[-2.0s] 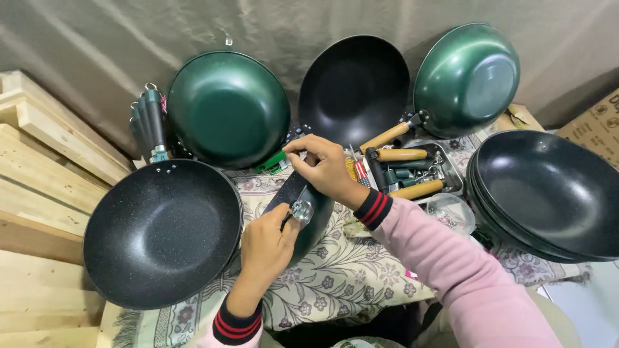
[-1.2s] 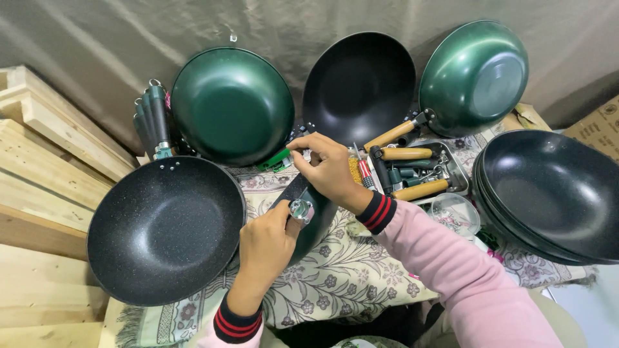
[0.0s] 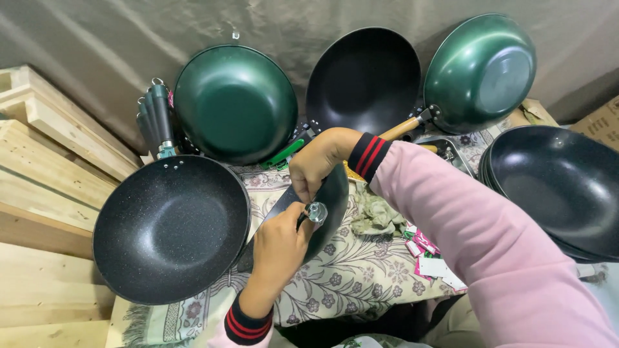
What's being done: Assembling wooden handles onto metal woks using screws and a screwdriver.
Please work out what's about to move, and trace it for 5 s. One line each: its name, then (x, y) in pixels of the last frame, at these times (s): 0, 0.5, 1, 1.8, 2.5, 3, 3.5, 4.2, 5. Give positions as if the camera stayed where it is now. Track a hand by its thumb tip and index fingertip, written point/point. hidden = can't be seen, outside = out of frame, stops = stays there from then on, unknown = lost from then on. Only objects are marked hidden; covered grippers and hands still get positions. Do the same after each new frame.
speckled black wok with green outside and metal handle bracket: (306, 215) (305, 215) (305, 214) (310, 199) (306, 196) (309, 196) (309, 197) (304, 201) (296, 201)
left hand: (311, 220)/(303, 218) (313, 219)/(301, 219) (311, 220)/(304, 215) (309, 215)/(309, 209) (304, 213)/(301, 206) (307, 213)/(303, 205) (307, 214)/(302, 205) (311, 210)/(312, 205) (316, 218)/(315, 203)
right hand: (317, 196)/(310, 206) (316, 195)/(309, 205) (312, 197)/(308, 205) (346, 167)/(342, 162) (452, 215)/(450, 219) (450, 223)/(446, 221) (449, 222)/(448, 222) (372, 210)/(373, 203) (328, 210)/(322, 204)

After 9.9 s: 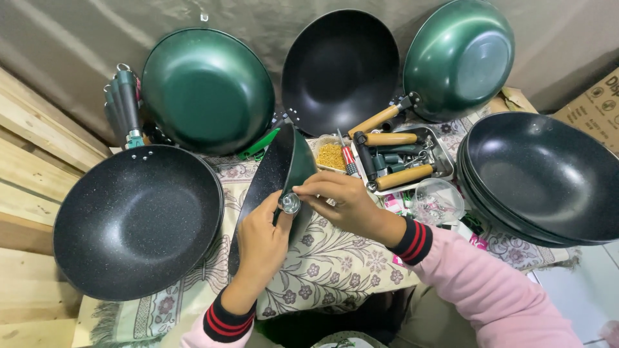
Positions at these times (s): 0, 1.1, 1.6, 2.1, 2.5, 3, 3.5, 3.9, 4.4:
speckled black wok with green outside and metal handle bracket: (274, 193) (273, 193) (275, 195) (276, 194) (278, 194) (275, 193) (283, 200) (302, 204) (301, 206)
left hand: (286, 203)/(294, 197) (283, 203)/(291, 196) (287, 204)/(294, 198) (286, 206)/(295, 199) (293, 203)/(299, 197) (299, 209)/(304, 195) (327, 228)/(316, 196) (352, 249)/(362, 223) (357, 248)/(368, 230)
right hand: (302, 195)/(295, 190) (321, 197)/(305, 200) (307, 189)/(296, 194) (305, 191)/(298, 193) (303, 196)/(303, 191) (304, 195)/(306, 192) (333, 165)/(342, 186) (364, 186)/(370, 190) (365, 179)/(368, 181)

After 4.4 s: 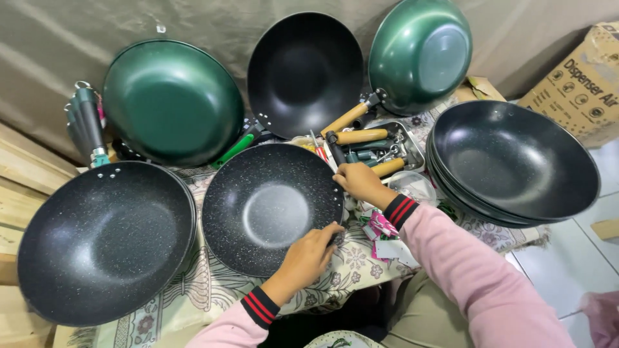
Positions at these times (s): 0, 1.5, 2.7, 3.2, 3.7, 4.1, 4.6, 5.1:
small silver screw: hidden hidden (321, 191) (334, 200) stops
left hand: (331, 247)/(340, 228) (394, 195)/(390, 198) (318, 192)/(327, 193) (332, 198)/(330, 203) (332, 207)/(330, 210) stops
right hand: (337, 178)/(340, 179) (400, 189)/(404, 193) (325, 195)/(323, 189) (345, 184)/(342, 179) (339, 195)/(341, 189) stops

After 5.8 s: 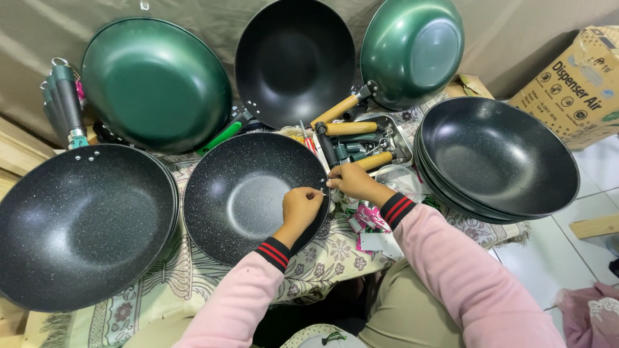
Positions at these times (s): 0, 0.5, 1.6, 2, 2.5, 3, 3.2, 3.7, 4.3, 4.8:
left hand: (318, 197)/(319, 197) (320, 196)/(318, 198) (318, 196)/(318, 195) (318, 195)/(317, 197) (323, 190)/(322, 195) (318, 192)/(318, 198) (318, 195)/(315, 199) (374, 182)/(370, 181) (388, 193)/(382, 194) (387, 191)/(380, 193)
right hand: (328, 184)/(329, 178) (329, 181)/(329, 176) (331, 182)/(326, 176) (330, 182)/(325, 175) (332, 181)/(325, 173) (329, 181)/(325, 175) (330, 181)/(325, 171) (383, 173)/(383, 172) (392, 181)/(393, 184) (395, 178)/(395, 184)

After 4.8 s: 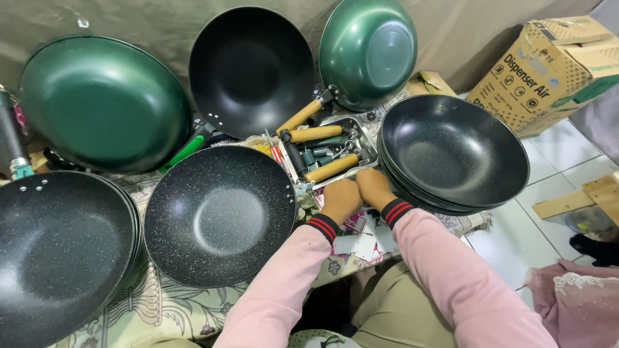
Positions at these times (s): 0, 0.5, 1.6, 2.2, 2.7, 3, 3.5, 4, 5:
speckled black wok with green outside and metal handle bracket: (220, 217) (220, 217) (219, 217) (199, 220) stops
left hand: (355, 193)/(350, 195) (340, 196)/(342, 189) (292, 217)/(283, 195) (253, 229)/(244, 191) (254, 237)/(245, 197) stops
right hand: (363, 178)/(364, 183) (361, 181)/(363, 183) (306, 175)/(313, 169) (253, 195)/(253, 188) (248, 196)/(243, 191) (248, 196)/(246, 192) (244, 192)/(247, 189) (250, 194)/(242, 185) (247, 195)/(239, 186)

